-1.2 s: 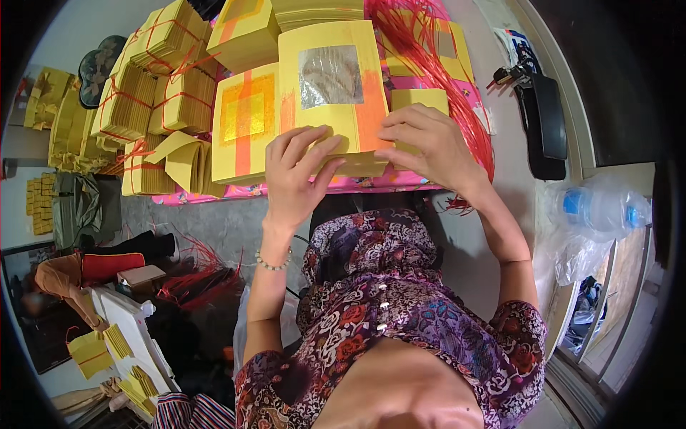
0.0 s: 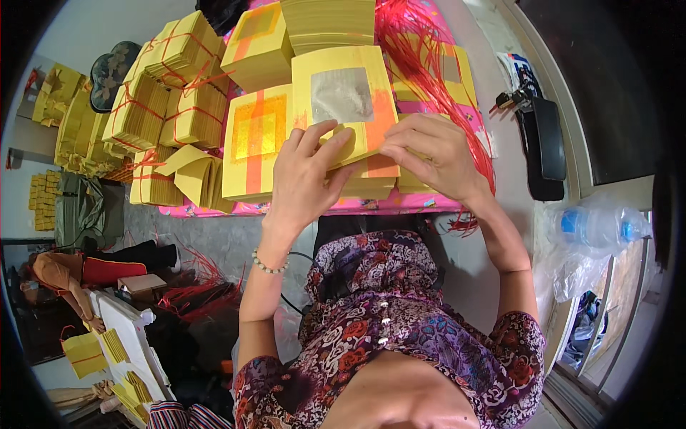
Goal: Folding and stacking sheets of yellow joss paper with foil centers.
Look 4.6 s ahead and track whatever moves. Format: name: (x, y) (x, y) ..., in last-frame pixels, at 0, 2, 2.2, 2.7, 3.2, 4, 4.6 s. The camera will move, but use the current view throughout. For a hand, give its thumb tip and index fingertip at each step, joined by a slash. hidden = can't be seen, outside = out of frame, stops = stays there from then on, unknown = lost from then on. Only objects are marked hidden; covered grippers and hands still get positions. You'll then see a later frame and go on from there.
yellow joss paper sheets with silver foil: (342, 105) (404, 93) (410, 112) (426, 135) (448, 154) (450, 150) (451, 158)
left hand: (345, 167)/(349, 132) (346, 113)/(316, 79) (381, 127)/(362, 85) (408, 146)/(396, 105) (437, 162)/(429, 120) (444, 140)/(443, 115) (441, 156)/(441, 133)
right hand: (389, 155)/(393, 147) (402, 123)/(408, 89) (409, 145)/(412, 102) (437, 149)/(440, 109) (461, 163)/(467, 122) (464, 149)/(461, 122) (464, 166)/(467, 129)

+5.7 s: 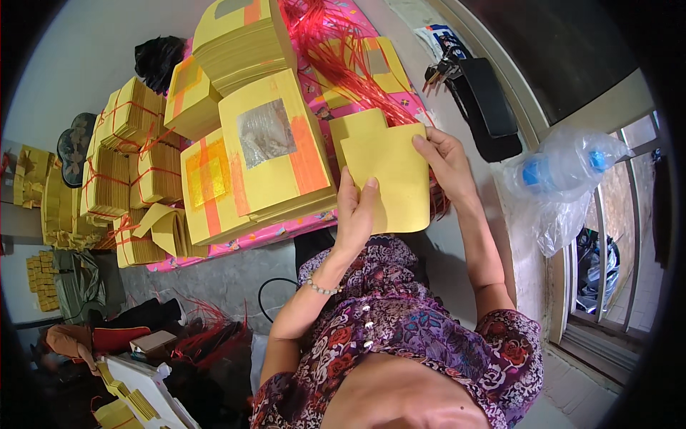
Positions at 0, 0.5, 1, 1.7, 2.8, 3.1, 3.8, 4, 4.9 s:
yellow joss paper sheets with silver foil: (388, 178) (387, 182) (389, 182) (381, 168) (367, 129) (361, 141) (367, 150) stops
right hand: (415, 140)/(404, 141) (414, 168)/(404, 166) (409, 187)/(403, 185) (416, 202)/(415, 205) (391, 102)/(387, 109) (377, 111)/(378, 120) (379, 121)/(385, 123) (380, 120)/(386, 121) (374, 137)/(377, 110)

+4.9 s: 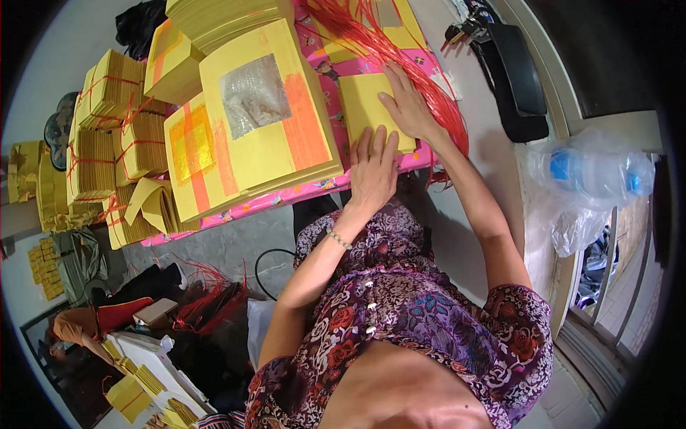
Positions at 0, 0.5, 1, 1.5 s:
yellow joss paper sheets with silver foil: (374, 112) (373, 110) (343, 132) (343, 132)
left hand: (394, 163)/(394, 134) (388, 161)/(392, 129) (394, 188)/(400, 173) (290, 168)/(282, 152)
right hand: (383, 95)/(388, 66) (389, 78)/(396, 48) (359, 106)/(347, 78) (332, 157)/(322, 131)

